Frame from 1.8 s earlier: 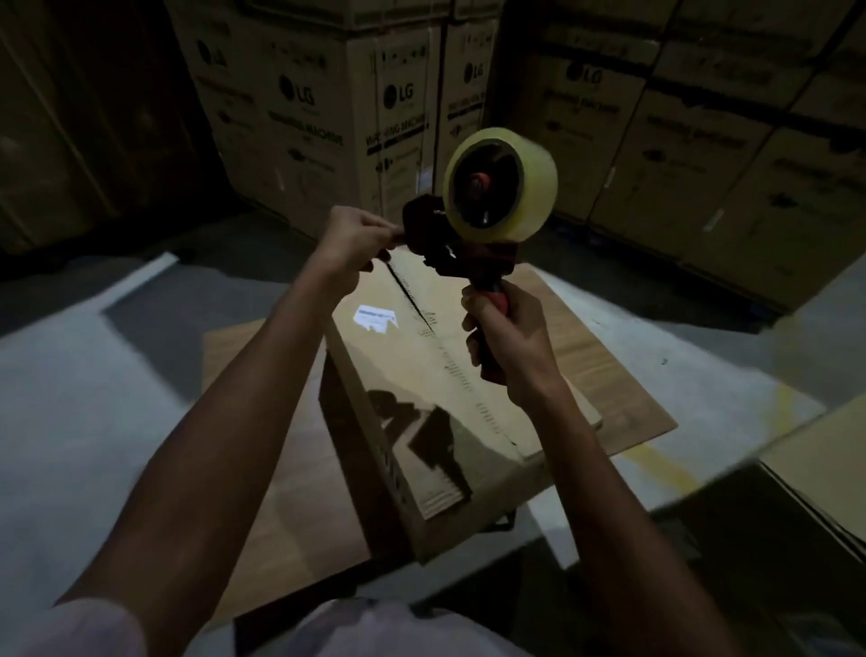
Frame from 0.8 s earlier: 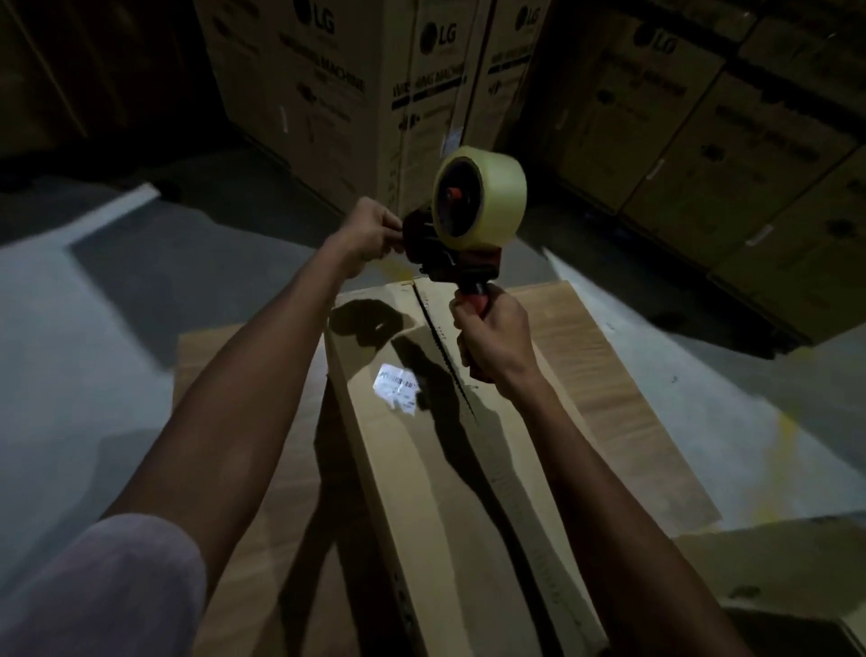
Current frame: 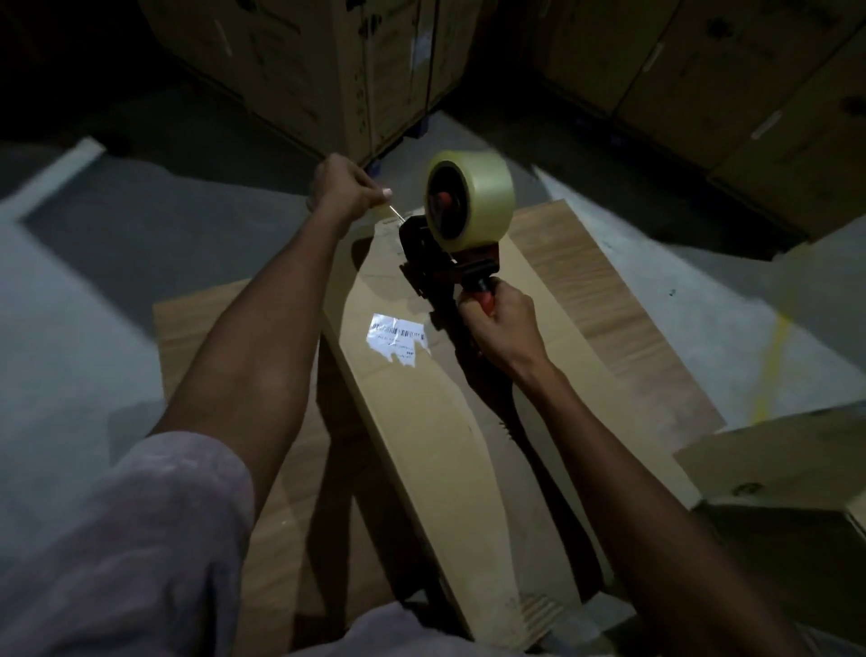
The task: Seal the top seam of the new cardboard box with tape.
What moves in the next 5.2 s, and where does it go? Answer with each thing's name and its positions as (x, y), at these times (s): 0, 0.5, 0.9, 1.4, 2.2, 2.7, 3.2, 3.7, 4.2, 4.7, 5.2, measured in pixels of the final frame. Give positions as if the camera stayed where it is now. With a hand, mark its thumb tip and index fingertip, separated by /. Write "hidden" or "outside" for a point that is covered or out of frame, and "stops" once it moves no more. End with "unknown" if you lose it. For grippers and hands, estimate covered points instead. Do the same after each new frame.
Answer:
red and black tape dispenser with clear tape roll: (460, 247) (452, 249) (451, 251) (451, 246) (459, 276) (464, 274) (483, 304) (486, 305) (497, 321) (503, 337) (511, 338)
long cardboard box with torn white label: (487, 413) (487, 413) (487, 413) (487, 413) (480, 406) (473, 408) (471, 404) (463, 398) stops
left hand: (393, 192)/(379, 193) (384, 211)/(367, 206) (398, 194)/(389, 215) (409, 217)/(389, 233) (409, 218)/(395, 231) (404, 235)/(397, 228) (411, 245)/(414, 233) (423, 271)/(422, 273) (429, 272)/(430, 266) (436, 286)/(429, 278) (456, 292)/(436, 291)
right hand: (467, 298)/(473, 313) (461, 301)/(469, 314) (458, 303)/(466, 310) (458, 301)/(467, 317) (467, 334)/(480, 349) (469, 329)/(486, 354) (491, 368)/(509, 387) (493, 368)/(511, 391) (506, 388)/(522, 409) (508, 402)/(521, 423) (514, 402)/(529, 428)

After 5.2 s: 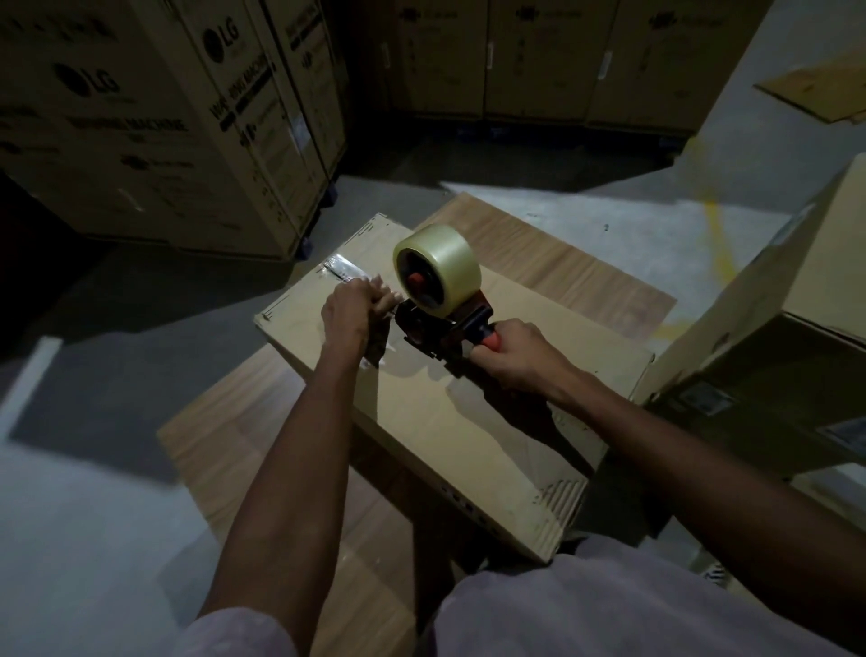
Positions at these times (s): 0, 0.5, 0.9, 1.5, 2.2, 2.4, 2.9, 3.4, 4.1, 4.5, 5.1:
red and black tape dispenser with clear tape roll: (442, 298) (465, 314) (471, 320) (480, 327) (506, 334) (501, 332) (539, 357) (536, 351) (568, 375) (563, 377) (602, 403)
long cardboard box with torn white label: (442, 373) (441, 373) (442, 376) (445, 379) (468, 386) (471, 386) (470, 386) (473, 386) (478, 389) (482, 391) (504, 405)
left hand: (392, 290)/(378, 299) (400, 294)/(380, 299) (408, 306)/(389, 299) (413, 309)/(396, 321) (430, 320)/(410, 320) (427, 320)/(406, 320) (433, 319)/(411, 319) (457, 339)/(439, 343) (479, 344)/(451, 344) (477, 368)/(458, 349) (505, 362)/(476, 351)
right hand: (470, 346)/(490, 360) (499, 365)/(515, 374) (498, 371)/(520, 381) (515, 377)/(533, 387) (531, 385)/(556, 402) (535, 383)/(554, 394) (577, 414)/(588, 420) (572, 409)/(585, 418) (595, 437)/(604, 442) (602, 438)/(619, 449) (641, 465)/(653, 470)

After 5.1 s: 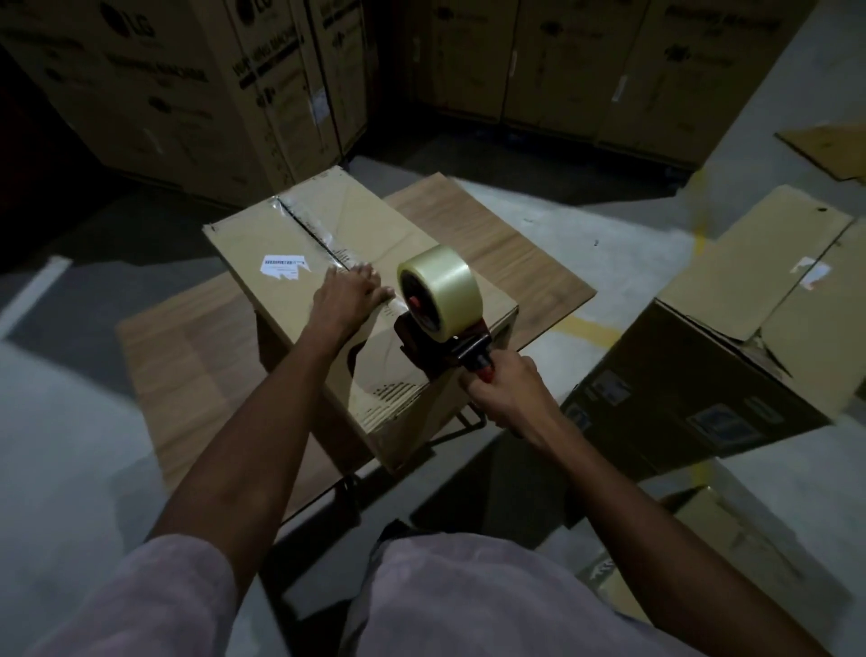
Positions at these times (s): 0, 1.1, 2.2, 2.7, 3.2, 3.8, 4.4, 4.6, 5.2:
red and black tape dispenser with clear tape roll: (442, 320) (468, 348) (481, 357) (492, 391) (504, 384) (512, 404) (518, 402) (520, 400) (506, 424)
long cardboard box with torn white label: (356, 301) (350, 305) (365, 307) (369, 315) (371, 322) stops
left hand: (388, 287)/(373, 279) (417, 308)/(401, 306) (419, 328)/(401, 323) (431, 336)/(418, 337) (441, 338)/(423, 352) (436, 343)/(417, 354) (444, 339)/(417, 346) (444, 338)/(415, 341) (452, 341)/(420, 344)
right hand: (461, 372)/(475, 382) (496, 411)/(514, 418) (490, 415)/(513, 427) (498, 440)/(514, 450) (506, 444)/(506, 444) (533, 461)/(536, 462) (535, 463)/(539, 463) (530, 461)/(538, 462) (518, 471)/(527, 467)

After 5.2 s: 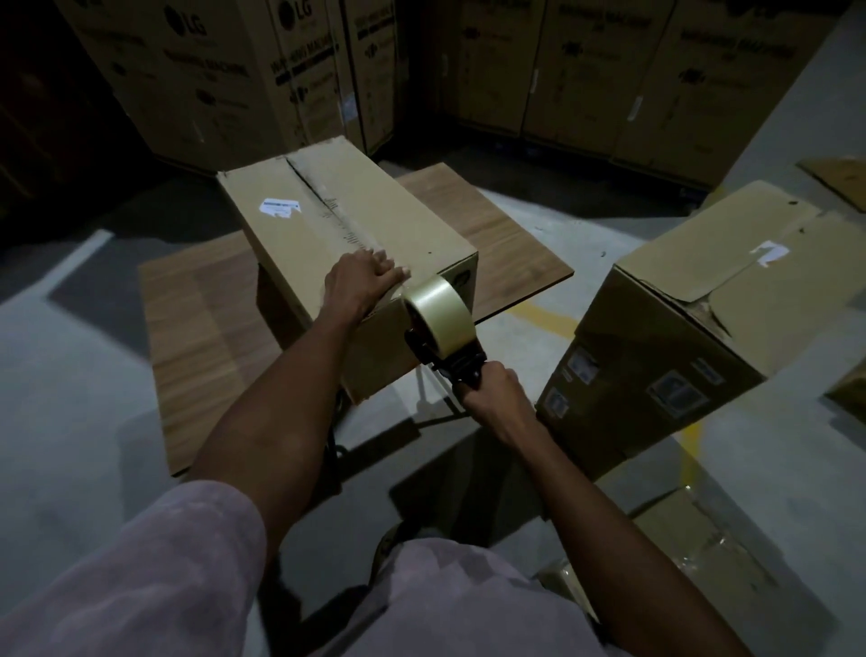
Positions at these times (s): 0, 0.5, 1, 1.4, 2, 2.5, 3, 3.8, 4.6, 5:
red and black tape dispenser with clear tape roll: (444, 335) (432, 328) (502, 408) (487, 338) (484, 273) (483, 239) (470, 251) (461, 246) stops
long cardboard box with torn white label: (345, 248) (346, 245) (341, 243) (270, 253) (236, 263) (259, 274) (272, 273) (271, 268) (242, 283) (256, 286)
left hand: (410, 268)/(384, 274) (406, 272)/(387, 276) (396, 273)/(392, 262) (369, 260)/(358, 256) (374, 263)/(341, 242) (412, 231)/(370, 225) (403, 230)/(371, 227) (389, 235)/(375, 223) (366, 244)/(356, 233) (326, 247)/(317, 235)
right hand: (456, 387)/(467, 387) (446, 378)/(458, 380) (482, 451)/(488, 461) (461, 377)/(463, 390) (466, 306)/(457, 322) (470, 279)/(477, 277) (463, 289)/(465, 281) (417, 202)/(393, 226) (393, 221)/(410, 210) (371, 242)/(380, 213)

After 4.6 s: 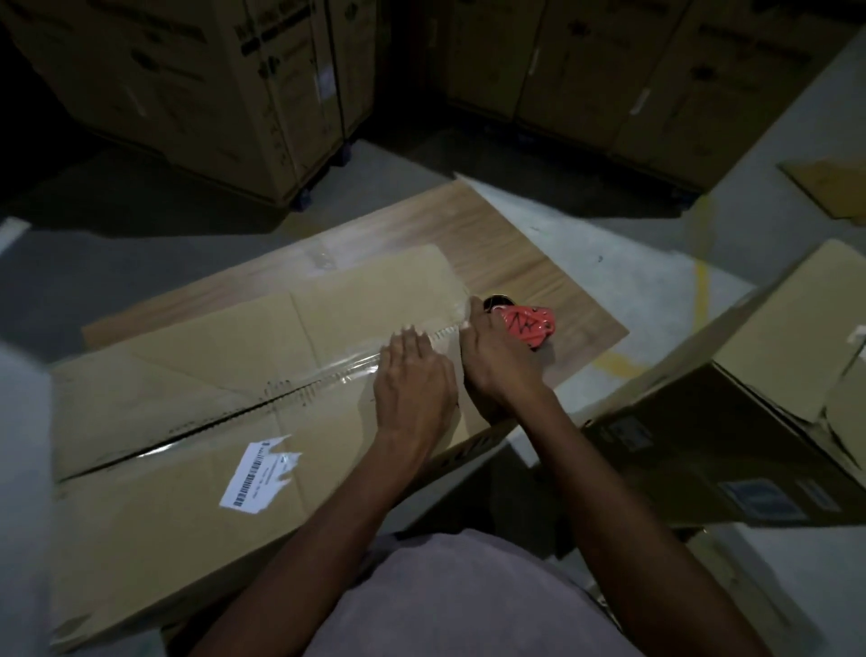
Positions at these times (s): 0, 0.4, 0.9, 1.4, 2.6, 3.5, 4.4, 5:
long cardboard box with torn white label: (264, 420) (282, 419) (293, 420) (300, 408) (313, 405) (305, 407) (298, 409) (292, 410)
left hand: (433, 357)/(411, 331) (378, 363)/(358, 336) (366, 367)/(347, 352) (369, 364)/(345, 349) (285, 401)/(281, 380) (170, 454)/(166, 428) (116, 464)/(118, 438) (105, 467)/(35, 470)
right hand: (465, 323)/(477, 297) (433, 347)/(439, 301) (407, 361)/(409, 320) (406, 359)/(400, 323) (331, 382)/(327, 350) (260, 419)/(276, 369) (200, 448)/(209, 397) (147, 481)/(144, 436)

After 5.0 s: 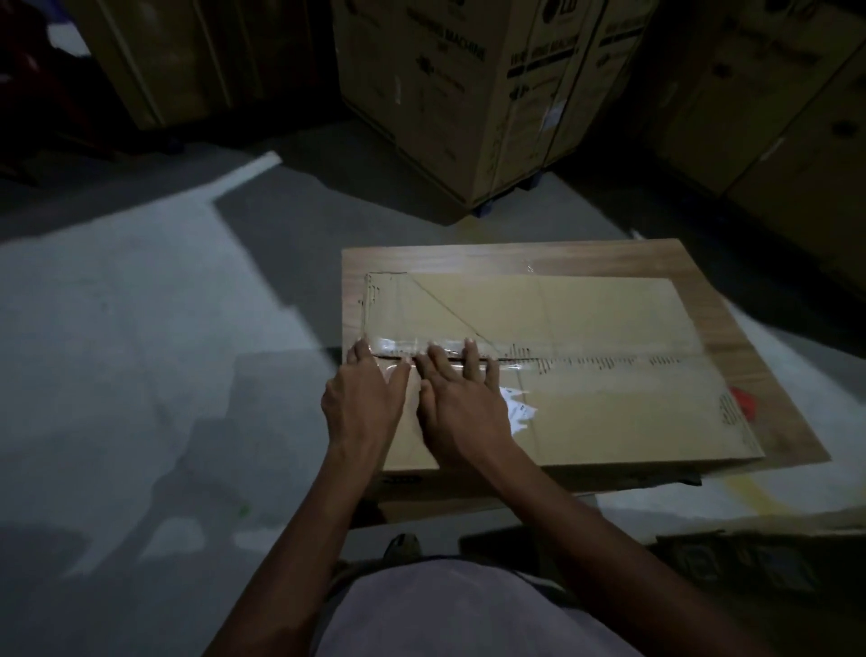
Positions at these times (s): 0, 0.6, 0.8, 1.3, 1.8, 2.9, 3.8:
left hand: (402, 356)/(353, 336) (382, 363)/(382, 362) (381, 361)/(372, 345) (376, 360)/(381, 370) (399, 332)/(372, 368) (463, 360)/(449, 351) (630, 365)/(603, 348)
right hand: (426, 379)/(423, 346) (421, 377)/(423, 336) (420, 377)/(422, 335) (420, 377)/(422, 336) (422, 376)/(434, 335) (516, 365)/(505, 347) (663, 348)/(696, 339)

